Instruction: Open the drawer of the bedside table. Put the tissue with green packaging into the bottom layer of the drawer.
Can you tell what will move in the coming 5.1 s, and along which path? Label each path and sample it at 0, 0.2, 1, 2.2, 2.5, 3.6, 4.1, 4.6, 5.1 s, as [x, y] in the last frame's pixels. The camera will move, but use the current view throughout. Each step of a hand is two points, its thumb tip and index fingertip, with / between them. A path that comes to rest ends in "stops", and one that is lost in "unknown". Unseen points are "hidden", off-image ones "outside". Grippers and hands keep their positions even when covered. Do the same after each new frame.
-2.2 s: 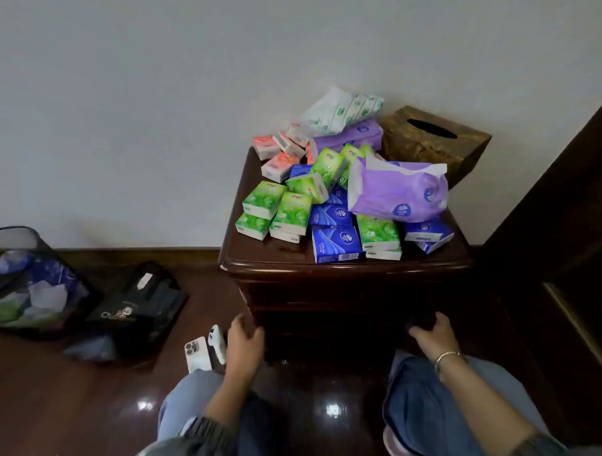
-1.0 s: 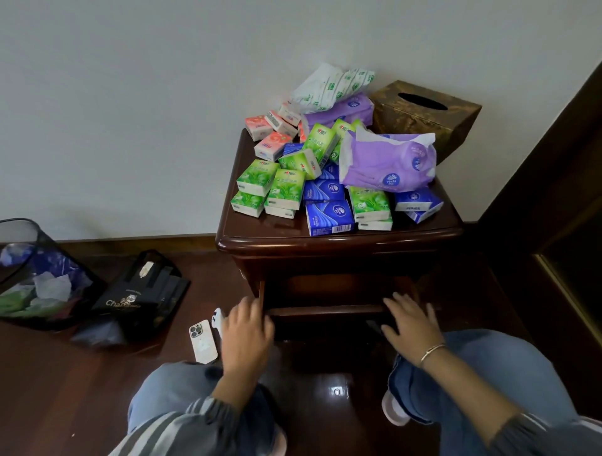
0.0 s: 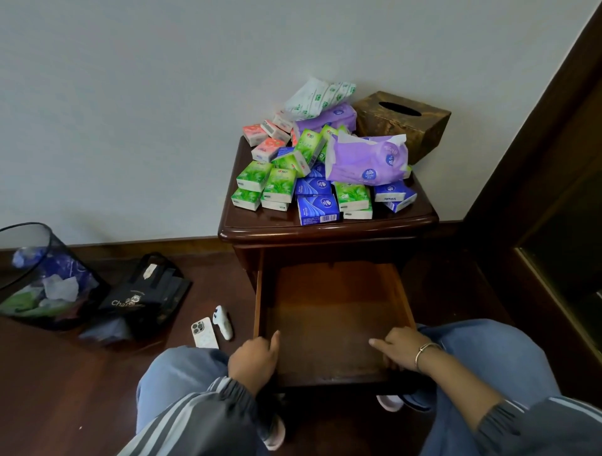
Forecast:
green pocket tissue pack: [254, 175] [254, 175] [259, 174] [197, 239] [185, 270] [203, 283] [207, 283] [207, 283] [216, 282]
green pocket tissue pack: [245, 198] [245, 198] [252, 202] [215, 267] [205, 296] [217, 309] [220, 308] [220, 307] [225, 308]
green pocket tissue pack: [279, 184] [279, 184] [280, 181] [267, 199] [274, 250] [311, 356] [316, 349] [297, 351] [293, 363]
green pocket tissue pack: [275, 204] [275, 204] [270, 204] [267, 208] [267, 255] [292, 346] [292, 346] [275, 345] [273, 360]
left hand: [278, 329]/[270, 354] [261, 280]/[261, 308] [263, 177]/[248, 189] [202, 241]/[207, 249] [190, 273]/[193, 281] [208, 284]/[213, 289] [211, 284]/[217, 287] [215, 284]/[219, 286] [223, 283]/[230, 286]
right hand: [367, 337]/[390, 364] [348, 306]/[352, 312] [282, 210]/[270, 189] [268, 214]/[266, 184] [269, 277]/[263, 237] [310, 359]/[314, 347] [325, 350]/[325, 333] [305, 346]/[304, 330] [284, 353]/[282, 341]

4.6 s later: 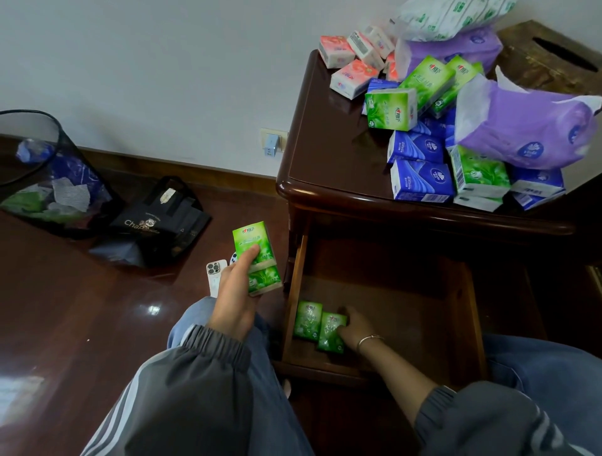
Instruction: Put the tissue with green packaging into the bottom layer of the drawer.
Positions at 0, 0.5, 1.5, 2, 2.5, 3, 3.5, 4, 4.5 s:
green pocket tissue pack: [253, 244] [263, 245] [360, 329] [338, 341] stops
green pocket tissue pack: [264, 278] [270, 280] [332, 318] [309, 330] [310, 342] [306, 335] stops
green pocket tissue pack: [332, 333] [329, 349] [336, 351] hidden hidden hidden hidden hidden hidden
green pocket tissue pack: [308, 320] [305, 339] [315, 354] [315, 354] hidden hidden hidden hidden hidden
green pocket tissue pack: [391, 109] [391, 109] [391, 109] [391, 109] [391, 109] [391, 109] [391, 109] [395, 109] [424, 79]
left hand: [260, 247]/[263, 248] [270, 248]/[274, 250] [337, 306]/[329, 290] [302, 308]/[302, 304] [306, 322]/[321, 310] [325, 283]/[340, 274] [360, 151]/[368, 107] [384, 122]/[389, 77] [430, 78]/[410, 78]
right hand: [340, 329]/[339, 308] [319, 333]/[314, 316] [363, 322]/[370, 314] [348, 341]/[350, 320] [341, 354]/[345, 316] [372, 314]/[368, 294] [486, 198]/[499, 158] [461, 200]/[476, 162] [455, 199]/[478, 161]

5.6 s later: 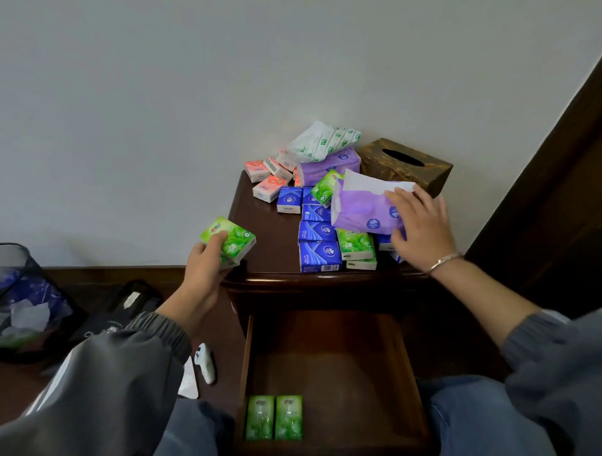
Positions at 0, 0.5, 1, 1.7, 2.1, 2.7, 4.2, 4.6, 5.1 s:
green pocket tissue pack: [229, 239] [182, 248] [143, 264] [257, 215] [265, 238] [264, 239] [242, 268] [248, 355] [254, 352]
green pocket tissue pack: [226, 256] [180, 271] [143, 285] hidden hidden hidden hidden hidden hidden
green pocket tissue pack: hidden [386, 205] [386, 205] [386, 205] [389, 204] [385, 204] [355, 363] [325, 407] [312, 418]
green pocket tissue pack: [409, 218] [409, 218] [409, 218] [409, 218] [409, 218] [405, 214] [371, 379] [339, 400] [342, 416]
open purple soft tissue pack: [372, 206] [365, 163] [238, 240] [253, 238] stops
left hand: [224, 232]/[227, 238] [171, 242]/[178, 243] [128, 255]/[136, 256] [250, 209]/[251, 213] [262, 231]/[268, 234] [262, 231]/[270, 232] [236, 264]/[236, 266] [246, 349]/[246, 356] [249, 344]/[250, 352]
right hand: [397, 227]/[390, 193] [377, 189]/[387, 176] [227, 266]/[244, 237] [418, 208]/[427, 208] [393, 205]/[417, 209] [386, 206]/[392, 209] [359, 361]/[361, 350] [334, 413]/[339, 389] [347, 419]/[342, 407]

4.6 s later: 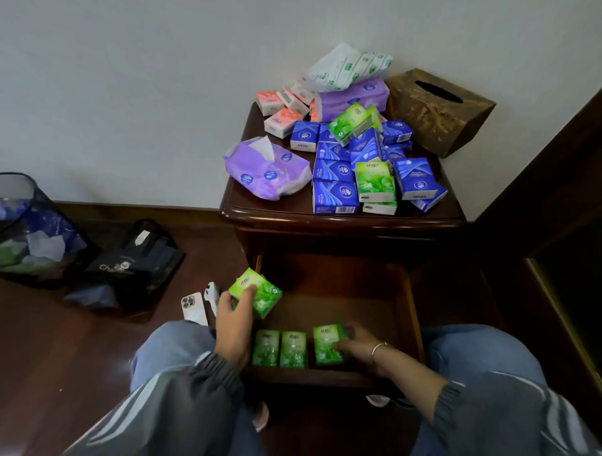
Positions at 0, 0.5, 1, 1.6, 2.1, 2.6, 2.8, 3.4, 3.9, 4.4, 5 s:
green pocket tissue pack: [256, 291] [259, 288] [262, 289] [265, 291] [269, 292] [300, 315] [317, 328] [360, 353] [362, 352] [352, 334] [343, 353]
green pocket tissue pack: hidden hidden hidden hidden hidden [282, 312] [300, 331] [328, 339] [323, 352] stops
green pocket tissue pack: [328, 343] [316, 351] [316, 351] [316, 351] [316, 351] [316, 351] [316, 351] hidden hidden hidden hidden
green pocket tissue pack: [341, 338] [343, 353] [365, 341] [353, 343] [338, 353] [342, 356] [342, 356] [342, 356] [342, 356] [342, 356] hidden
left hand: [254, 285]/[254, 292] [258, 282]/[258, 289] [261, 282]/[261, 288] [265, 284]/[264, 290] [269, 284]/[268, 290] [300, 311]/[296, 313] [305, 310]/[306, 323] [319, 336]/[318, 314] [315, 349]/[318, 326] stops
right hand: [336, 349]/[342, 329] [348, 355]/[343, 345] [369, 331]/[354, 323] [359, 343]/[360, 325] [342, 354]/[340, 338] [318, 317]/[317, 317] [323, 335]/[323, 331] [349, 357]/[359, 357] [355, 347]/[349, 331] [356, 333]/[353, 319] [346, 346]/[348, 326]

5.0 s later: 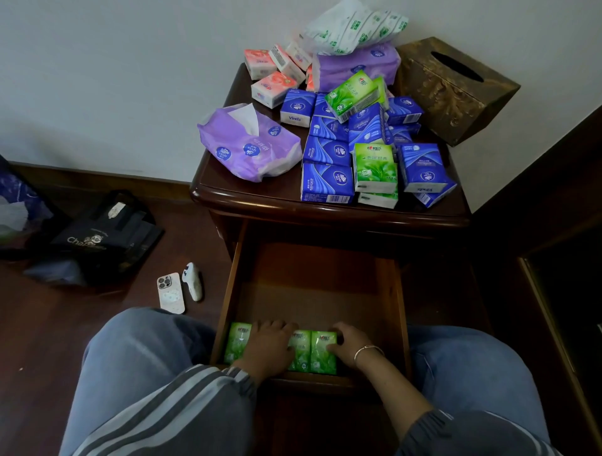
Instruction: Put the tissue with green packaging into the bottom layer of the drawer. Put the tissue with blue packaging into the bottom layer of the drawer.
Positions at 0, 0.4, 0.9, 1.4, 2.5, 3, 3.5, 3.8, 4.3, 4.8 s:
pair of green tissue packs: [375, 172] [375, 172] [375, 172] [381, 171] [393, 176] [313, 203] [291, 217] [280, 217] [296, 219] [250, 227]
pair of blue tissue packs: [424, 171] [424, 171] [424, 171] [422, 168] [431, 171] [428, 171] [438, 170] [437, 168] [429, 174] [437, 190]
left hand: [291, 345]/[296, 321] [296, 341]/[295, 320] [313, 272]/[319, 253] [399, 209]/[387, 159] [393, 197]/[395, 150] [327, 220]/[311, 163] [302, 230]/[281, 180] [290, 232]/[268, 180] [307, 232]/[287, 180] [260, 242]/[234, 192]
right hand: [327, 343]/[331, 322] [320, 344]/[325, 325] [412, 236]/[410, 214] [409, 197]/[430, 158] [432, 181]/[430, 166] [411, 171]/[443, 154] [441, 175]/[449, 139] [440, 173]/[451, 138] [420, 169]/[443, 158] [413, 203]/[429, 182]

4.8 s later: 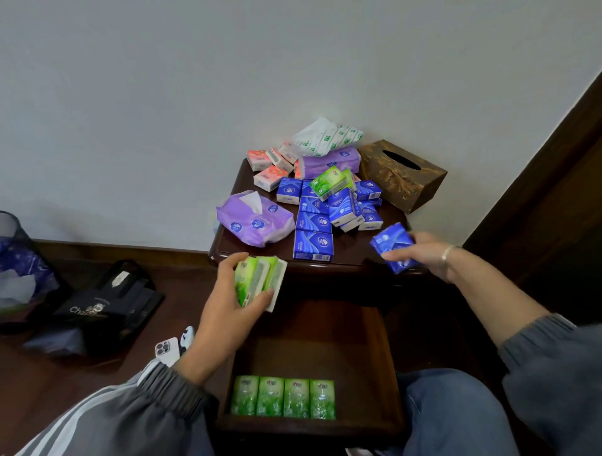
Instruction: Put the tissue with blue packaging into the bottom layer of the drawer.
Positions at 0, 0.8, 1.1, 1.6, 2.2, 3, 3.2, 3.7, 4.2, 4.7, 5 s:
pair of green tissue packs: [260, 281] [192, 311] [198, 311] [211, 314] [308, 349] [347, 398] [347, 399] [345, 400] [346, 399] [352, 392] [352, 392]
pair of blue tissue packs: [395, 247] [259, 350] [257, 356] [250, 357] stops
left hand: [268, 292]/[249, 255] [207, 313]/[176, 300] [211, 312]/[183, 301] [223, 319]/[197, 302] [321, 375]/[292, 321] [241, 380]/[230, 373] [242, 380]/[231, 372] [245, 379]/[230, 370] [245, 379]/[230, 369] [276, 238]/[278, 231] [298, 211]/[300, 207]
right hand: [379, 258]/[391, 242] [250, 349]/[263, 347] [266, 354]/[267, 352] [268, 338]/[268, 347] [304, 345]/[309, 334] [345, 387]/[344, 375] [343, 384]/[344, 376] [353, 407]/[348, 395] [344, 388]/[355, 377] [373, 234]/[375, 217] [338, 205]/[363, 197]

